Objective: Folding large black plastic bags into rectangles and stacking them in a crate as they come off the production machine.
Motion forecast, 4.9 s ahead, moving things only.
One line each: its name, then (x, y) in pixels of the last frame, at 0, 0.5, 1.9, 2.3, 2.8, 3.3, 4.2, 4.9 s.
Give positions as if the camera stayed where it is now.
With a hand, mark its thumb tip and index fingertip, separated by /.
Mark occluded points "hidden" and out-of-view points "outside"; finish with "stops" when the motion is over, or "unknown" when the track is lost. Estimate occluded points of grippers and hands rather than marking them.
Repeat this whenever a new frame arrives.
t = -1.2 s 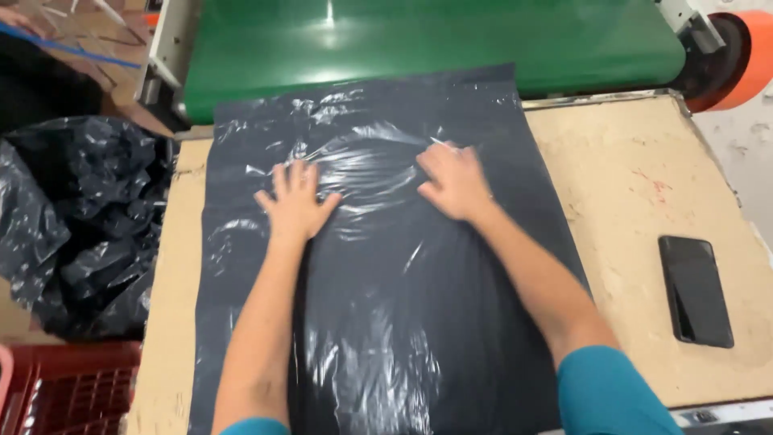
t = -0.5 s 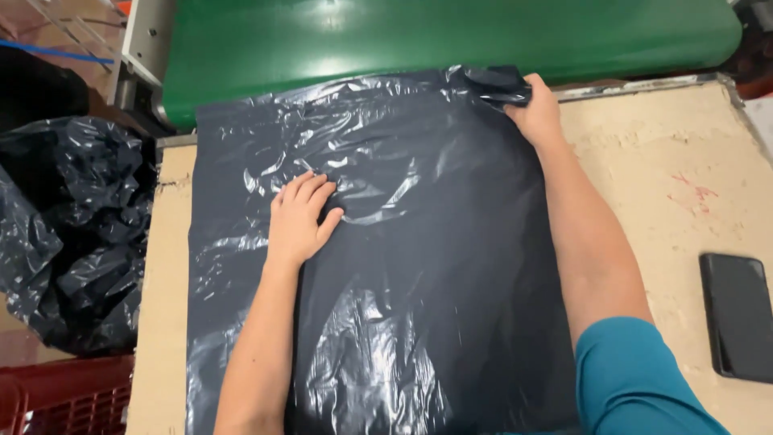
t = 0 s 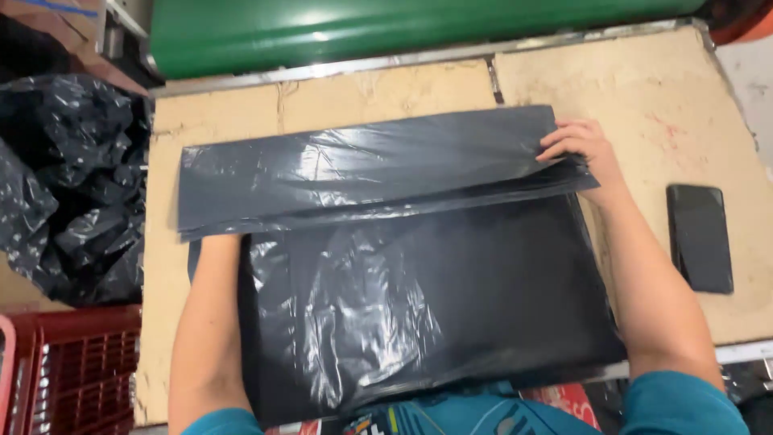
black plastic bag: (393, 248) (387, 272) (373, 252) (371, 278) (373, 280) (376, 277) (382, 267) (394, 328)
left hand: (275, 208)/(249, 210) (205, 229)/(188, 211) (146, 195)/(146, 197) (210, 362)/(217, 351) (340, 342)/(332, 307) (285, 310)/(242, 284) (247, 296)/(197, 261) outside
right hand: (544, 152)/(541, 157) (544, 180)/(541, 178) (572, 123)/(575, 135) (574, 300)/(566, 311) (428, 326)/(428, 294) (487, 280)/(522, 241) (503, 215)/(537, 181) (366, 426)/(350, 393)

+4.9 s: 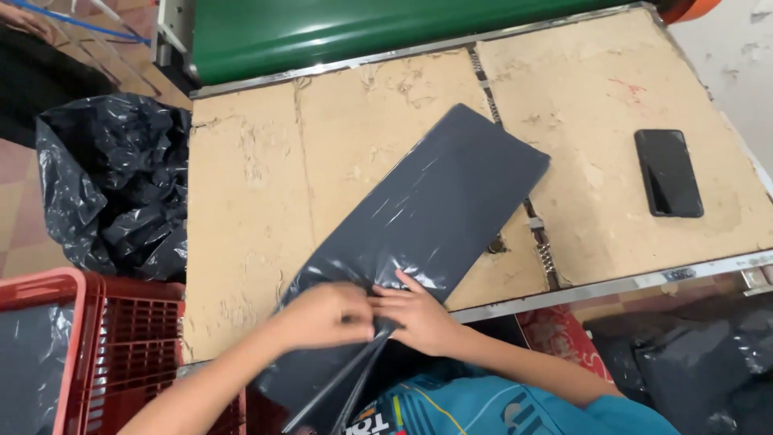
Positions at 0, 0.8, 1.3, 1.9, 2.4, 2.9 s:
black plastic bag: (405, 242) (460, 204) (461, 199) (465, 198) (453, 198) outside
left hand: (371, 330)/(354, 326) (368, 221)/(366, 230) (379, 218)/(371, 226) (395, 207)/(377, 208) (426, 153)/(421, 149) outside
right hand: (386, 331)/(370, 307) (476, 265)/(471, 251) (517, 196)/(535, 178) (452, 283)/(456, 225) (449, 280)/(460, 229) (397, 274)/(399, 225)

